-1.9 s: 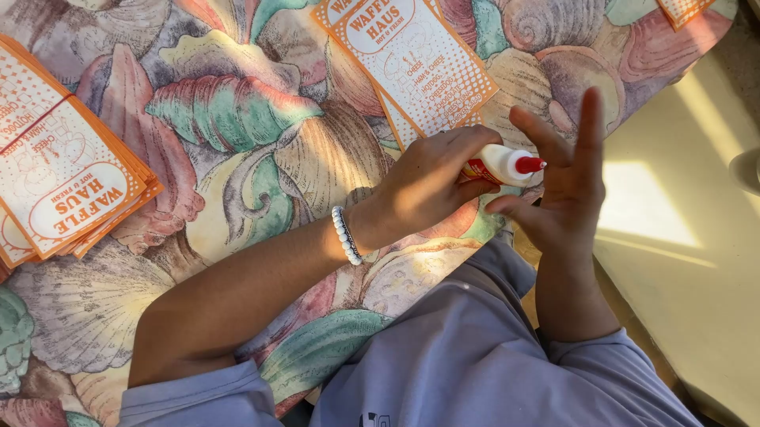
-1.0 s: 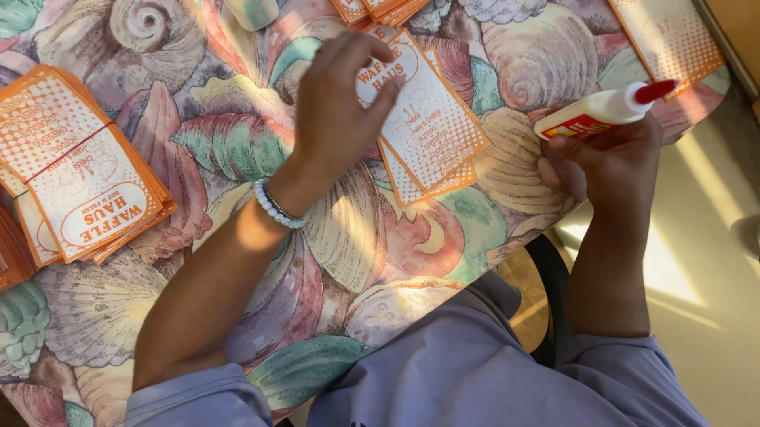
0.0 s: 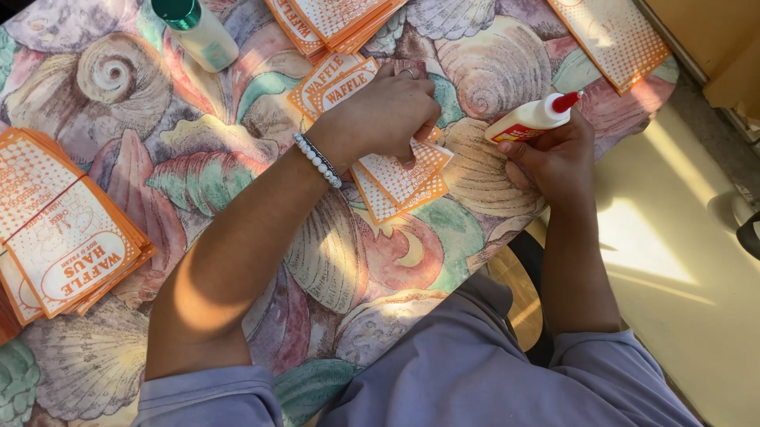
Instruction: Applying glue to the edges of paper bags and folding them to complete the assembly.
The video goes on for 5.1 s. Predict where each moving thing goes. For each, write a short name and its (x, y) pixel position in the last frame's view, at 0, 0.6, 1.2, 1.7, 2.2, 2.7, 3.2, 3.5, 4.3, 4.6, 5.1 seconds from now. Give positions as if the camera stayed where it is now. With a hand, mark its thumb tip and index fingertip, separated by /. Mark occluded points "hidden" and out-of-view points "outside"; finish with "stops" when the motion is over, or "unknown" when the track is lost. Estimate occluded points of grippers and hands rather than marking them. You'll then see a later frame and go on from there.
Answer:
white glue bottle with red nozzle: (528, 121) (611, 137) (600, 186) (568, 213) (528, 209) (526, 217) (548, 205) (534, 216) (571, 194) (578, 189) (577, 187)
orange and white Waffle Haus paper bag: (389, 138) (486, 105) (457, 132) (466, 138) stops
left hand: (407, 168)/(414, 139) (513, 146)/(519, 147) (445, 190)/(465, 164) (443, 200)/(492, 160) (437, 205)/(491, 167) stops
right hand: (498, 145)/(520, 122) (572, 174)/(573, 138) (588, 208)/(604, 177) (561, 219)/(572, 197) (517, 218)/(524, 193) (524, 230)/(522, 200) (542, 210)/(554, 199) (534, 229)/(539, 202) (546, 189)/(609, 189) (558, 179)/(621, 182) (556, 179)/(624, 180)

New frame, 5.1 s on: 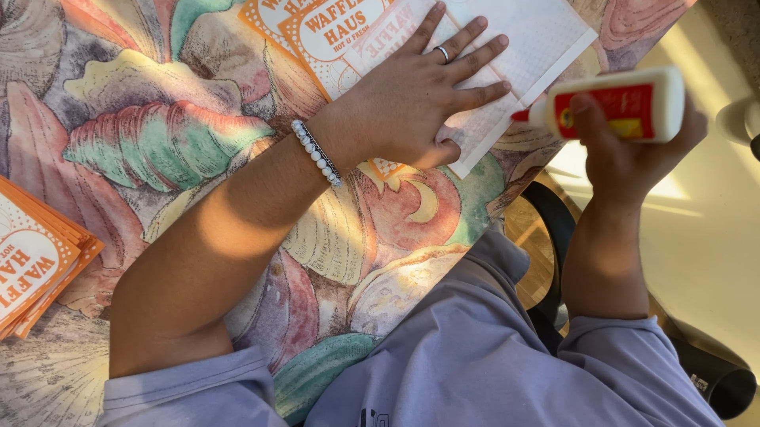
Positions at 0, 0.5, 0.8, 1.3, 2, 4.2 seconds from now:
white glue bottle with red nozzle: (608, 108) (602, 117) (604, 117) (558, 166) (582, 155) (619, 162)
left hand: (450, 150)/(509, 87) (451, 146)/(507, 85) (449, 149)/(508, 87) (447, 166)/(507, 86) (447, 172)/(506, 85) (427, 26)/outside
right hand: (581, 101)/(670, 94) (571, 111)/(658, 110) (574, 110)/(658, 108) (524, 161)/(584, 143) (553, 147)/(634, 143) (601, 149)/(661, 160)

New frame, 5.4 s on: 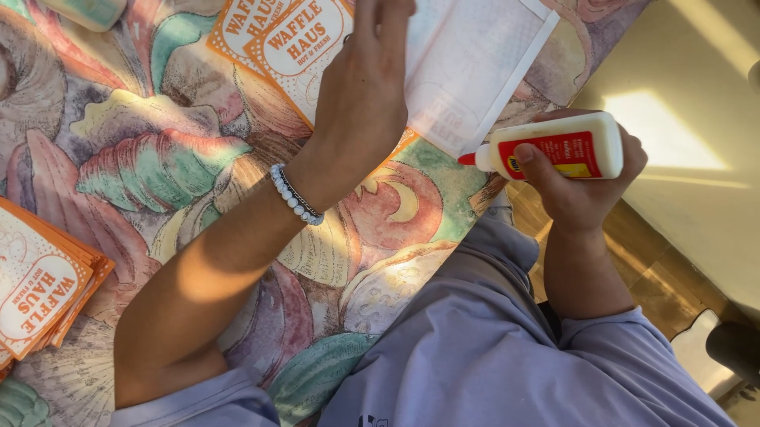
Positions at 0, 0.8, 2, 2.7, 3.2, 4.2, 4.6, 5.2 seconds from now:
white glue bottle with red nozzle: (551, 149) (560, 140) (624, 60) (591, 97) (646, 25) outside outside outside
orange and white Waffle Haus paper bag: (451, 53) (427, 48) (427, 49) (428, 50) (427, 49) (428, 52) (424, 59) (363, 124)
left hand: (367, 75)/(413, 12) (460, 133)/(468, 61) (462, 133)/(470, 59) (463, 133)/(472, 59) (464, 135)/(472, 60) (464, 138)/(469, 63) (458, 146)/(465, 74) (389, 207)/(402, 156)
right hand: (518, 143)/(545, 129) (524, 137)/(563, 116) (596, 52)/(687, 36) (557, 103)/(645, 78) (617, 18)/outside outside outside outside

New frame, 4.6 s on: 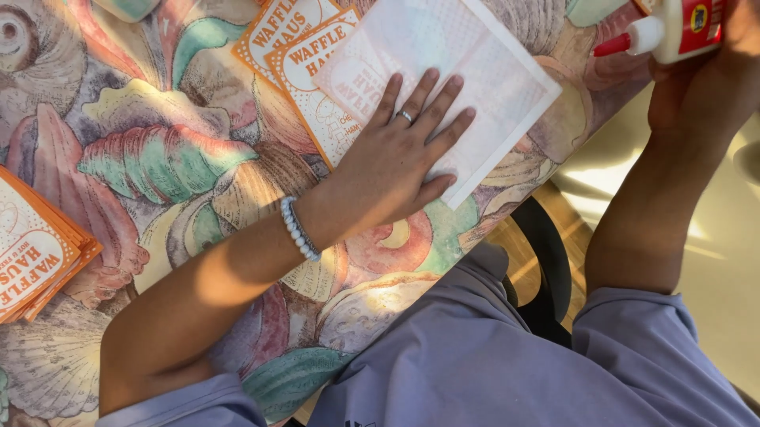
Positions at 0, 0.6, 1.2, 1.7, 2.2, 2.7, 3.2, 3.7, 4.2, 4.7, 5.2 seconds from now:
white glue bottle with red nozzle: (689, 24) outside (530, 12) stops
orange and white Waffle Haus paper bag: (437, 90) (372, 143) stops
left hand: (457, 177)/(473, 111) (381, 225)/(402, 179) (409, 201)/(430, 161) (435, 201)/(449, 149) (434, 191)/(470, 146) (418, 183)/(435, 170) (383, 222)/(356, 233) (404, 196)/(424, 188) (440, 181)/(469, 135) (451, 183)/(474, 142) (447, 184)/(465, 142)
right hand: outside/(709, 11) outside (471, 169)/(490, 98) (479, 156)/(497, 89) (481, 153)/(505, 86) (482, 150)/(507, 84) (487, 148)/(513, 69) (481, 148)/(504, 78) (482, 143)/(516, 69) stops

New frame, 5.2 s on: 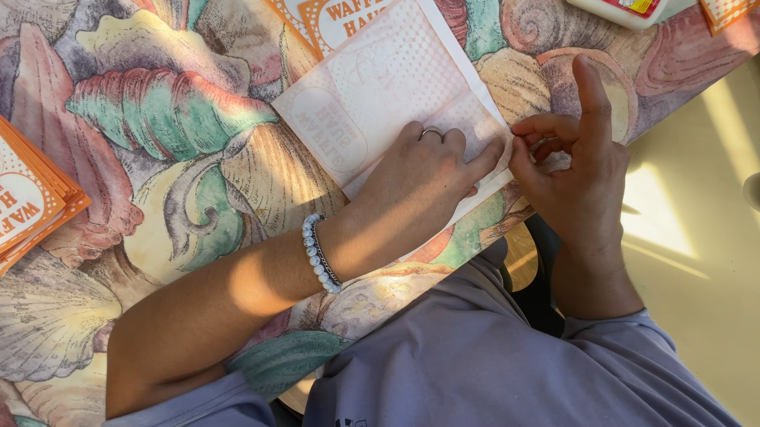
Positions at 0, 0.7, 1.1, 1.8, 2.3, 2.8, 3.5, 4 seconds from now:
left hand: (472, 178)/(499, 136) (448, 174)/(480, 141) (450, 170)/(494, 130) (465, 172)/(493, 140) (459, 124)/(460, 141) (446, 98)/(447, 124) (462, 121)/(441, 129) (452, 80)/(431, 123)
right hand: (518, 139)/(576, 65) (517, 139)/(575, 66) (516, 137)/(575, 68) (516, 135)/(575, 69) (507, 132)/(575, 66) (510, 128)/(570, 62) (534, 69)/(530, 23) (460, 63)/outside

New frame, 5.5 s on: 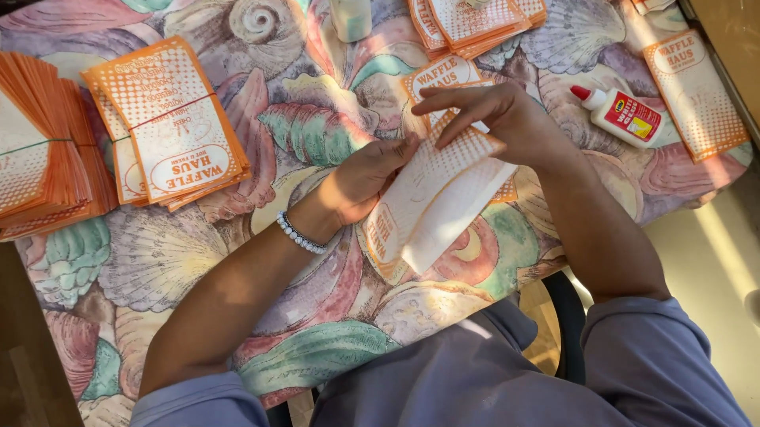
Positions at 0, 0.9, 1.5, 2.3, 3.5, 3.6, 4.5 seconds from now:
orange and white Waffle Haus paper bag: (437, 196) (458, 117) (454, 128) (466, 126) (453, 80) (457, 81) (453, 109)
left hand: (425, 136)/(442, 158) (434, 86)/(433, 63) (424, 99)/(429, 88) (430, 106)/(425, 90) (390, 56)/(391, 44) (389, 49)/(385, 33) (371, 67)/(377, 85)
right hand: (446, 160)/(443, 145) (470, 102)/outside (500, 99)/outside (517, 101)/outside (510, 66)/outside (508, 65)/outside (524, 51)/(549, 15)

